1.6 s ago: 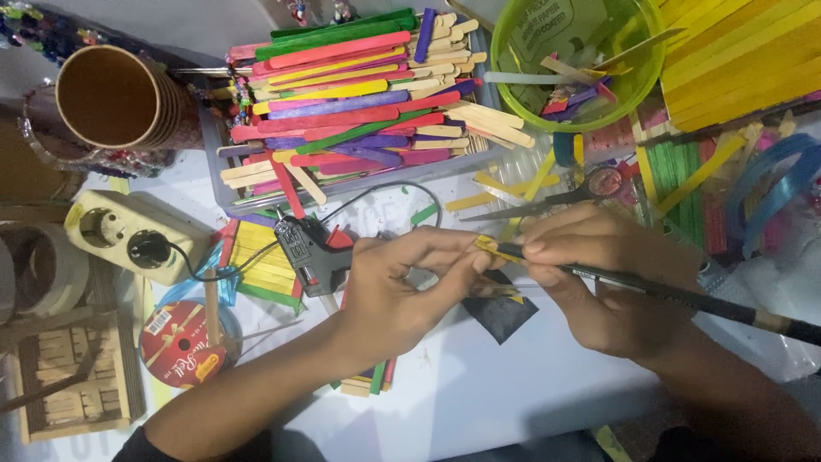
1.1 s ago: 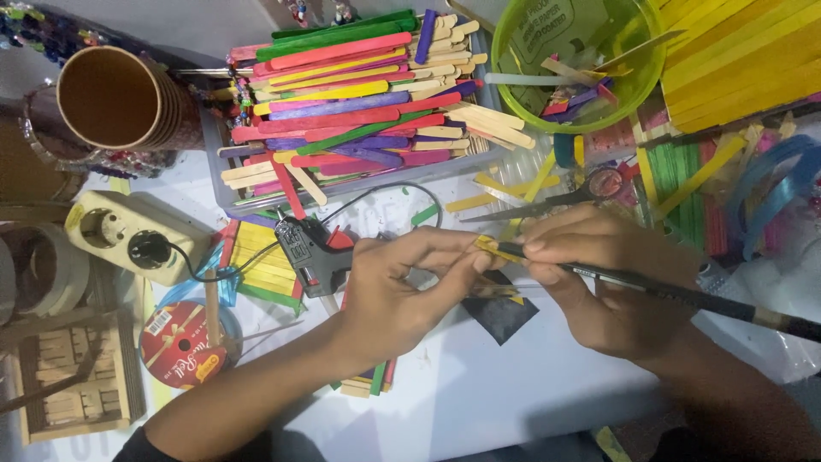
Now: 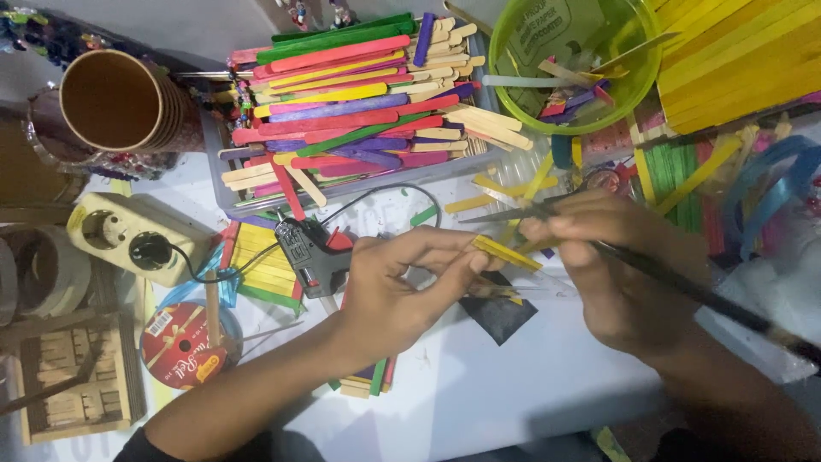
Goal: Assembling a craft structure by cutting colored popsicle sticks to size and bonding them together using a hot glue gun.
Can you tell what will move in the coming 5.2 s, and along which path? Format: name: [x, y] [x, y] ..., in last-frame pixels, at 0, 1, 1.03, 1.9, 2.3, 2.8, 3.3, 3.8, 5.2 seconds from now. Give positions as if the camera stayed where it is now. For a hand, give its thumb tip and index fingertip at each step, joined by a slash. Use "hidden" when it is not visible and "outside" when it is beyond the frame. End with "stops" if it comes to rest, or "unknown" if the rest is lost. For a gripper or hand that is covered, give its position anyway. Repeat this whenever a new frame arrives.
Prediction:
black pencil: [680, 285] [575, 307] [574, 307] [497, 305] [497, 305] [497, 305] [497, 305] hidden hidden
black and red scissors: [545, 207] [545, 207] [545, 207] [543, 215] [537, 218] [544, 218] [589, 276] [462, 279] [493, 264]
yellow popsicle stick: [498, 249] [478, 239] [477, 239] [460, 238] [468, 248] [451, 243] [433, 234] [441, 233] [470, 231]
short yellow stick piece: [518, 259] [501, 301] [501, 301] [501, 301] [501, 301] [501, 301] [501, 301] [501, 301] hidden
left hand: [480, 261]/[483, 249] [479, 257]/[478, 255] [479, 257]/[476, 257] [468, 267]/[442, 259] [451, 263]/[467, 254] [435, 256]/[453, 241] [420, 256]/[434, 245] [430, 258]/[446, 239] [463, 252]/[469, 247]
right hand: [569, 239]/[554, 230] [492, 253]/[507, 242] [493, 258]/[506, 246] [599, 212]/[552, 203] [577, 244]/[550, 209] [589, 223]/[565, 199] [582, 337]/[593, 243] [486, 365]/[451, 271] [502, 345]/[505, 226]

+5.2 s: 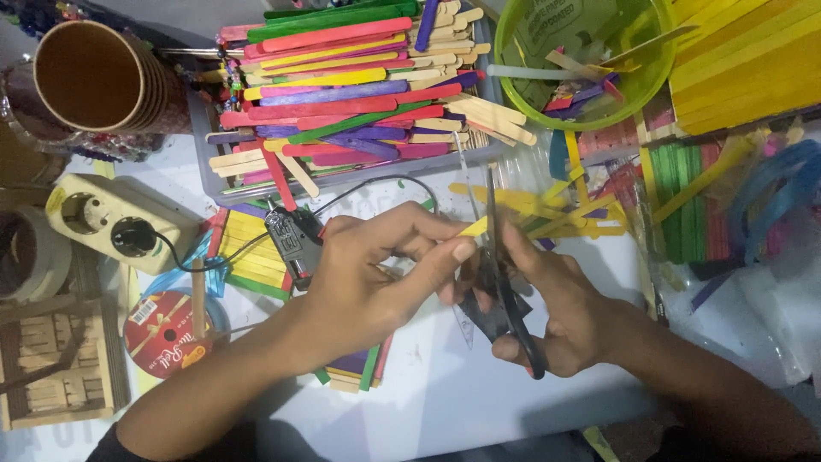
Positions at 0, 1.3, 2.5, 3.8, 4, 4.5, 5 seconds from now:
black and red scissors: [498, 267] [499, 268] [500, 272] [499, 270] [498, 269] [498, 265] [494, 250]
right hand: [499, 346]/[508, 224] [500, 343]/[504, 222] [493, 340]/[508, 231] [490, 338]/[504, 230] [487, 337]/[501, 228] [482, 332]/[505, 232] [477, 322]/[505, 222]

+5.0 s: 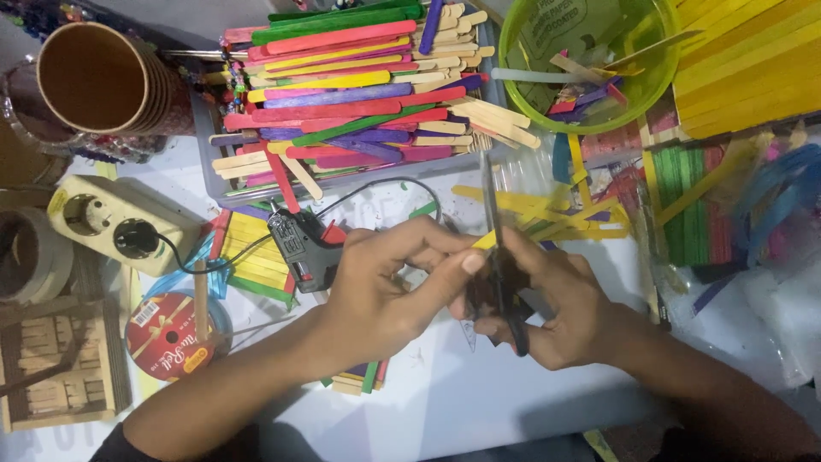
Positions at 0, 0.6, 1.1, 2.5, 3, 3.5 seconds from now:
black and red scissors: [496, 254] [565, 185] [599, 137] [548, 246] stops
yellow popsicle stick: [484, 241] [488, 282] [488, 279] [516, 261] [509, 281] [507, 284]
left hand: [476, 260]/[478, 257] [488, 298]/[500, 278] [490, 296]/[499, 276] unknown
right hand: [479, 326]/[508, 227] [538, 246]/[568, 129] [575, 209]/[612, 138] [529, 285]/[537, 320] [520, 302]/[527, 327] [516, 300]/[523, 323]

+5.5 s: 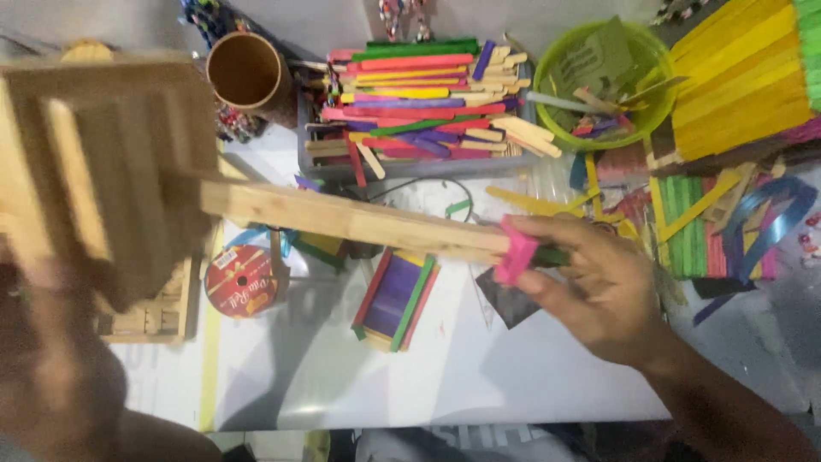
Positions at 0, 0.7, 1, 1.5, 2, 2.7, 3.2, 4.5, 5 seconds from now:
wooden stand with tall post and pink top: hidden [352, 275] [396, 296] [100, 456] [56, 441] [57, 423] [52, 416] [98, 398] [98, 398]
plain wooden stick frame: [277, 257] [277, 257] [277, 257] [277, 257] [277, 257] [277, 257] [277, 257] [252, 252] [325, 191]
left hand: [40, 263]/[98, 287] [182, 279]/[149, 276] [405, 334]/[399, 255] outside [25, 454]/outside [113, 407]/[89, 384] [99, 415]/[37, 411] [226, 277]/[222, 266] [449, 265]/[459, 248]
right hand: [522, 278]/[515, 225] [622, 164]/[576, 140] [502, 212]/[484, 205] [539, 189]/[527, 158] [536, 222]/[508, 183] [465, 302]/[436, 269] [481, 309]/[454, 281] [551, 261]/[537, 237] [496, 262]/[491, 242]

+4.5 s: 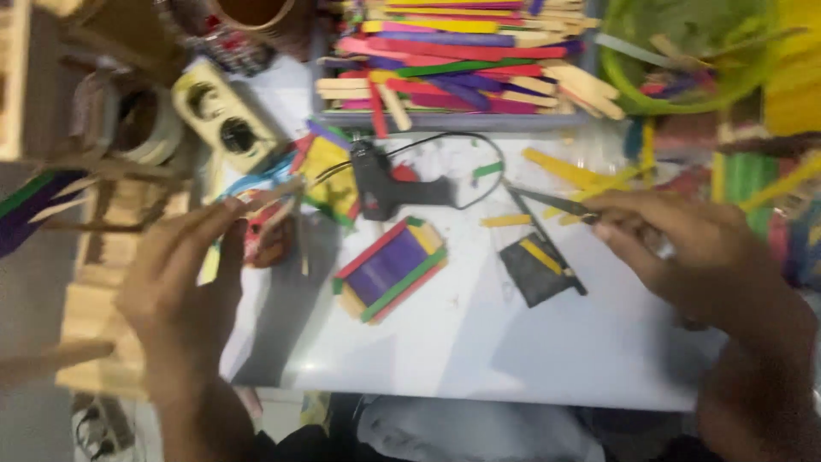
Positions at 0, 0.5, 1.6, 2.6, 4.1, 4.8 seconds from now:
yellow popsicle stick: [505, 221] [523, 213] hidden [523, 245] stops
multicolored popsicle stick box with purple base: [389, 269] [389, 269] [432, 325] [361, 208] [359, 207] [420, 208]
black hot glue gun: [387, 187] [387, 187] [387, 187] [493, 198] [490, 191] [496, 174]
plain wooden stick frame: [272, 196] [432, 103] stops
left hand: [243, 221]/[238, 210] [490, 233]/[503, 214] [425, 291]/[445, 293] [366, 168]/[379, 155] [357, 167]/[363, 163] [430, 168]/[399, 177]
right hand: [605, 239]/[593, 210] [540, 233]/[538, 210] [466, 228]/[451, 197] [543, 215]/[507, 176] [511, 240]/[497, 147] [507, 201]/[513, 169]

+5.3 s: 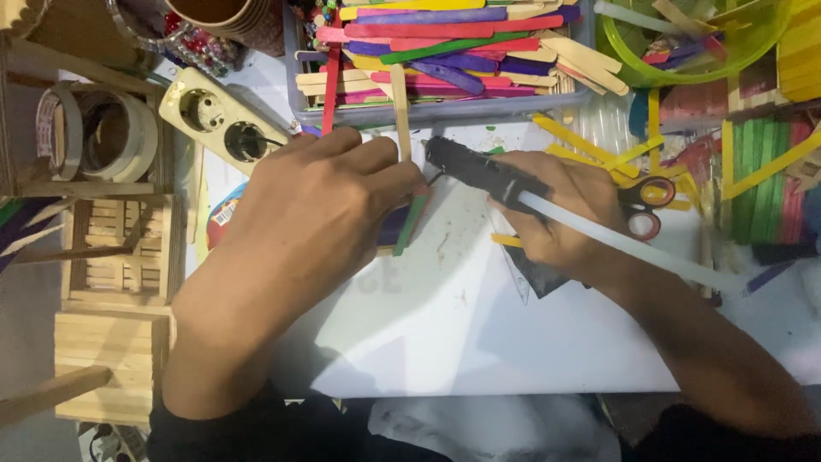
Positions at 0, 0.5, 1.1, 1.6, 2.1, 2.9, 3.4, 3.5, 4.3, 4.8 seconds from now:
multicolored popsicle stick box with purple base: [395, 221] [405, 232] [411, 231] [481, 197] [513, 182] [531, 212] [566, 155] [568, 161] [513, 234] [510, 246]
black hot glue gun: [481, 173] [668, 103] [768, 116] [626, 192] [700, 152] [678, 161] [765, 138] [773, 140] [655, 235] [643, 225]
left hand: [359, 195]/[390, 201] [365, 218]/[407, 221] [395, 205]/[407, 177] [460, 164]/[464, 126] [447, 171]/[492, 77] [514, 186]/[528, 171] [515, 160]/[519, 133] [522, 175]/[522, 150] [513, 201]/[525, 181] [514, 213]/[524, 192]
right hand: [497, 191]/[499, 161] [626, 145]/[604, 190] [684, 154]/[629, 161] [551, 197]/[577, 174] [607, 164]/[602, 163] [593, 178]/[612, 150] [655, 137]/[691, 131] [659, 143]/[701, 138] [608, 266]/[612, 208] [600, 250]/[617, 200]

